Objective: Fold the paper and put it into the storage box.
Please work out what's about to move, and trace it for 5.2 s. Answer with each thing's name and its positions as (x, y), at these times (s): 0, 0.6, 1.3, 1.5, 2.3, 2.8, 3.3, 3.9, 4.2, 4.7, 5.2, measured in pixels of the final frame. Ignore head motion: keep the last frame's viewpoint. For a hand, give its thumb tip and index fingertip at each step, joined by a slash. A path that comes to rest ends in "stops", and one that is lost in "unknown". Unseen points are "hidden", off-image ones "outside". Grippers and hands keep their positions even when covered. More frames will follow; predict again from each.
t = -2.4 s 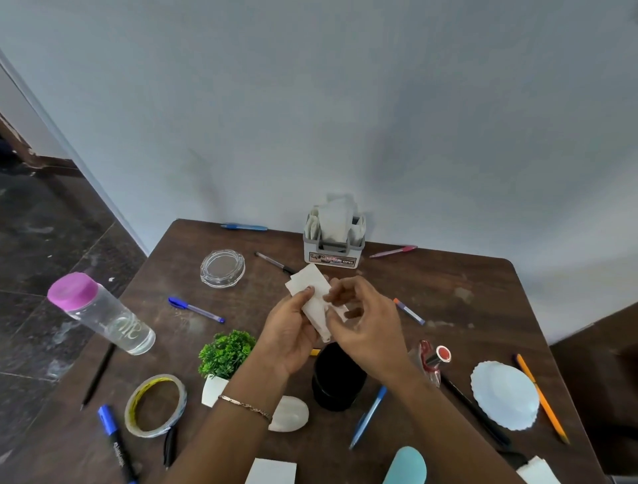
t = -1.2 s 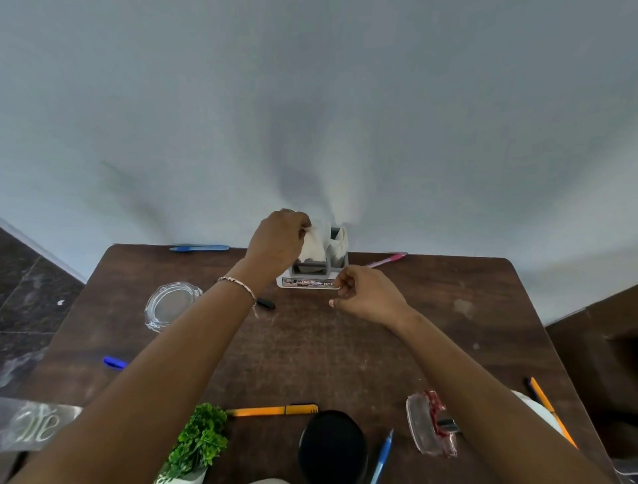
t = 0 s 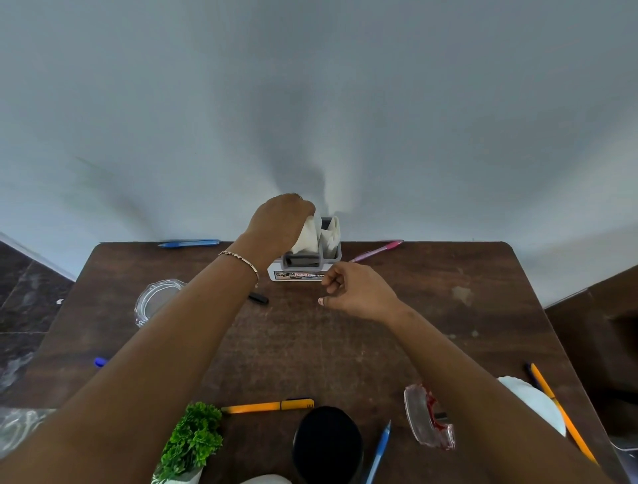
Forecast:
folded white paper napkin: (306, 237) (304, 250) stops
white paper napkin: outside outside outside outside outside outside outside outside outside outside (254, 483)
left hand: (288, 217)/(304, 212) (283, 230)/(301, 230) (291, 244)/(305, 235) (296, 239)/(308, 224) outside/(582, 464) outside outside outside outside outside outside/(251, 466)
right hand: (317, 301)/(322, 286) (315, 303)/(320, 288) (320, 308)/(325, 291) (328, 305)/(332, 291) outside/(603, 473) outside outside outside outside outside outside

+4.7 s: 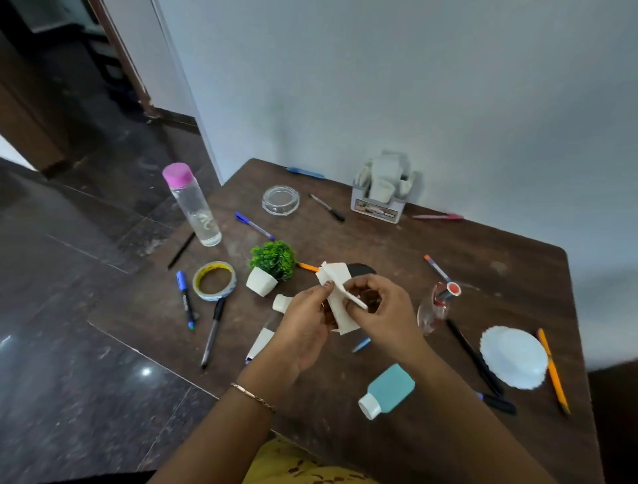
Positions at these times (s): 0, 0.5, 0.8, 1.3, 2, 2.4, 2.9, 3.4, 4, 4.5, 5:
white paper napkin: (340, 295) (314, 255) (321, 224) (362, 197) (376, 176) (375, 178) (380, 187) stops
left hand: (330, 285)/(349, 287) (308, 247)/(320, 244) (319, 220)/(338, 218) (354, 188)/(360, 182) (368, 163)/(378, 164) (363, 169)/(375, 166) (378, 167)/(386, 167) (380, 175)/(382, 174) (350, 170)/(349, 164) (350, 179)/(349, 180) (354, 209)/(356, 208)
right hand: (347, 302)/(342, 287) (341, 250)/(329, 249) (321, 232)/(326, 231) (370, 211)/(370, 201) (386, 202)/(386, 177) (389, 201)/(385, 176) (387, 190)/(394, 171) (387, 187)/(392, 180) (385, 208)/(407, 197) (397, 213)/(405, 204) (437, 219)/(438, 208)

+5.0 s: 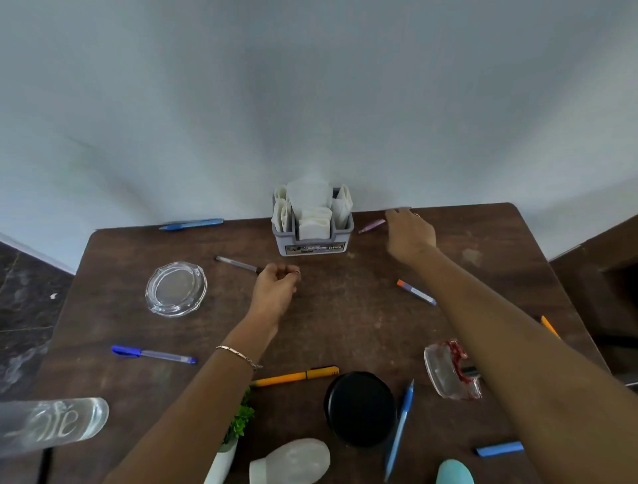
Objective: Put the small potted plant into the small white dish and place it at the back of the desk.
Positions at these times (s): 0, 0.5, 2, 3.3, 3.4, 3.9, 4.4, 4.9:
small white scalloped dish: (547, 360) (547, 360) (556, 376) (571, 353) (576, 343) (476, 296) (450, 242) (450, 233)
pink pen: (374, 226) (374, 226) (374, 226) (374, 226) (374, 226) (374, 226) (392, 220) (395, 219)
left hand: (295, 271)/(298, 269) (312, 343)/(319, 341) (567, 405)/(536, 343) (595, 341)/(542, 326) (567, 332)/(547, 319) (457, 298)/(472, 285) (392, 230)/(382, 228) (379, 231)/(382, 222)
right hand: (396, 237)/(390, 219) (352, 304)/(360, 285) (568, 418)/(573, 376) (622, 403)/(592, 373) outside/(600, 383) (545, 306)/(514, 288) (479, 254)/(476, 243) (480, 239)/(477, 231)

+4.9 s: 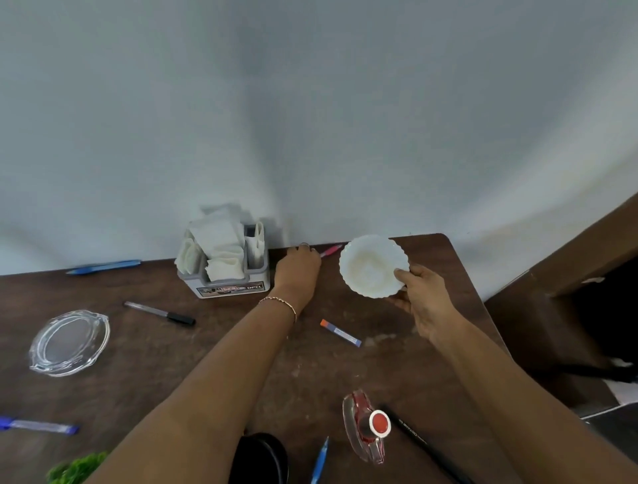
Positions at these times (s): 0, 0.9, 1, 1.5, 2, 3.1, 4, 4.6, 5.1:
small white scalloped dish: (373, 265) (316, 256) (315, 255) (312, 257) (313, 265) stops
pink pen: (327, 251) (272, 335) (270, 335) (267, 338) stops
small green plant in white pot: (78, 471) (78, 471) (78, 471) (78, 471) (78, 471) (95, 454) (322, 230) (312, 242) (313, 244)
left hand: (302, 266)/(307, 256) (244, 339)/(256, 326) (244, 337)/(253, 323) (243, 345)/(247, 328) (160, 405)/(165, 393) outside/(47, 481) (308, 255)/(294, 221) (305, 250)/(295, 232) (300, 262)/(290, 231)
right hand: (396, 271)/(396, 263) (335, 266)/(342, 257) (332, 265)/(341, 256) (328, 266)/(340, 261) (261, 306)/(259, 288) outside/(113, 438) (314, 255)/(337, 223) (312, 263)/(329, 227) (314, 271)/(327, 225)

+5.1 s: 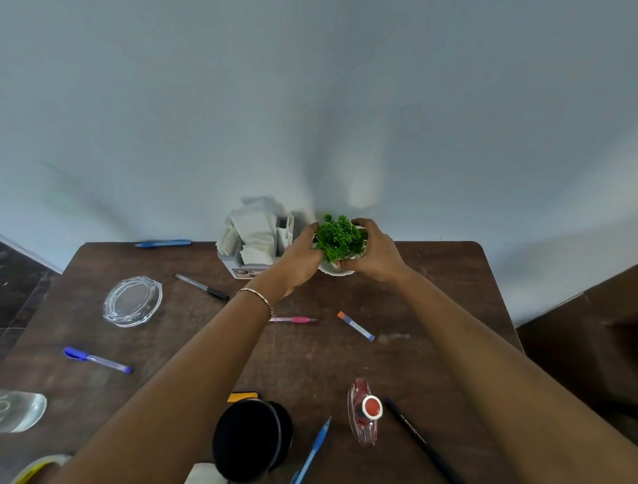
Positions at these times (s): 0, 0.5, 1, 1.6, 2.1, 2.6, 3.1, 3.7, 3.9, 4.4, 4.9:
clear glass ashtray: (133, 301) (133, 301) (133, 301) (133, 301) (133, 301) (133, 301) (142, 294) (114, 318) (153, 303) (353, 281) (405, 271)
left hand: (323, 255)/(318, 226) (308, 268)/(312, 238) (218, 382)/(223, 366) outside (63, 444)/(62, 423) (128, 316)/(99, 294) (154, 305)/(120, 273) (65, 304)/(124, 300) (98, 288)/(162, 288) (329, 263)/(358, 277) (391, 288)/(404, 277)
right hand: (335, 265)/(353, 224) (362, 256)/(366, 227) (226, 381)/(229, 356) outside (110, 454)/(123, 431) (161, 366)/(177, 327) (171, 358)/(178, 332) (130, 325)/(146, 320) (156, 303)/(178, 293) (375, 292)/(365, 287) (426, 278)/(431, 272)

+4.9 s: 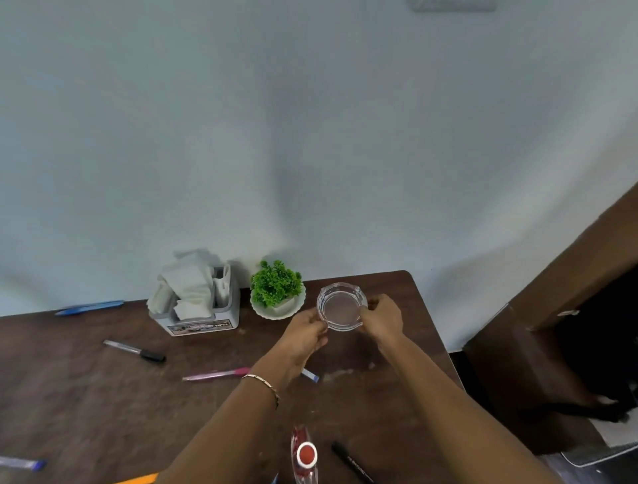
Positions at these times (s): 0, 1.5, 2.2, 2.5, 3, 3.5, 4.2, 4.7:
clear glass ashtray: (342, 306) (332, 291) stops
white and purple notepad: outside outside outside outside outside outside (380, 315) (380, 292)
left hand: (328, 324)/(339, 313) (325, 320)/(329, 309) outside outside outside outside (322, 326)/(322, 310) (320, 338)/(318, 325)
right hand: (361, 310)/(365, 304) (349, 297)/(358, 287) outside outside outside outside (397, 329)/(396, 320) (386, 302)/(396, 298)

